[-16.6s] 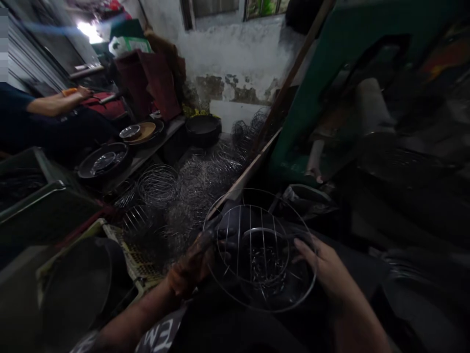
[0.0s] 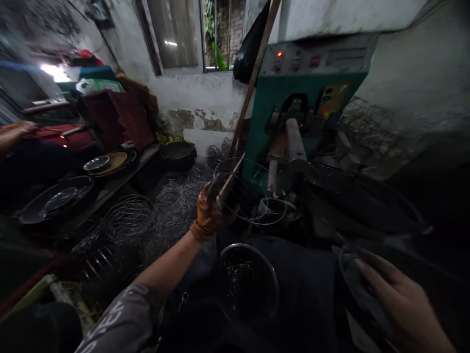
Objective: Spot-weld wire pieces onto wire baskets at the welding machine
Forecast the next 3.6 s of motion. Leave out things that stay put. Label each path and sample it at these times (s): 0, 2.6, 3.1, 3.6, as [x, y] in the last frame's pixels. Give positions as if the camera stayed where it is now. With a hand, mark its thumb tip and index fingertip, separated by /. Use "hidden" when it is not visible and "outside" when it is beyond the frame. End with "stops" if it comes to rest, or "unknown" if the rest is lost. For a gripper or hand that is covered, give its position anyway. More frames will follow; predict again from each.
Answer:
round wire basket: [250, 192] [252, 221] stops
left hand: [240, 206]/[218, 178] [247, 226]/[241, 209] [249, 227]/[241, 212] [236, 235]/[237, 213]
right hand: [357, 259]/[350, 255] [277, 225]/[275, 230] [256, 233]/[251, 231] [256, 227]/[253, 230]

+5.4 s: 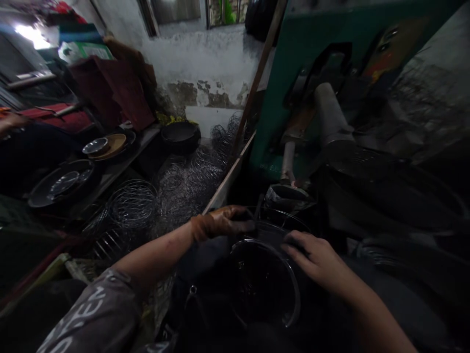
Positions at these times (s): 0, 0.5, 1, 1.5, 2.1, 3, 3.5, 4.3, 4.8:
round wire basket: [273, 226] [270, 232] [268, 233] [258, 218] [264, 219] [276, 211] [282, 208] [291, 198] [288, 197]
right hand: [286, 243]/[280, 245] [277, 247]/[272, 250] [278, 250]/[271, 256] [280, 213]/[278, 217] [290, 212]/[289, 217] [288, 204]/[287, 208] [293, 201]/[294, 207] [304, 191]/[304, 195] [301, 189]/[303, 193]

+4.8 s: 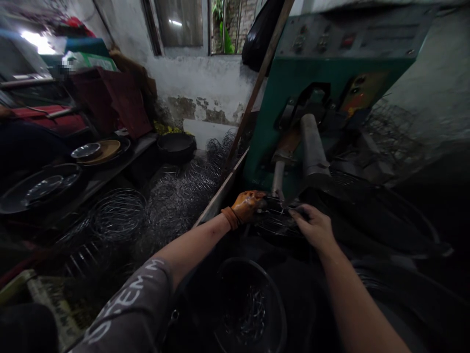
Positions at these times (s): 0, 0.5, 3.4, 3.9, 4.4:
round wire basket: [278, 216] [277, 215] [282, 218] [265, 212] [265, 213]
left hand: [267, 218]/[266, 205] [266, 218]/[265, 205] [266, 219]/[269, 195] [245, 202]/[247, 197] [250, 216]/[247, 196]
right hand: [289, 208]/[291, 213] [290, 208]/[292, 214] [307, 221]/[306, 221] [289, 211]/[284, 209] [293, 211]/[289, 208]

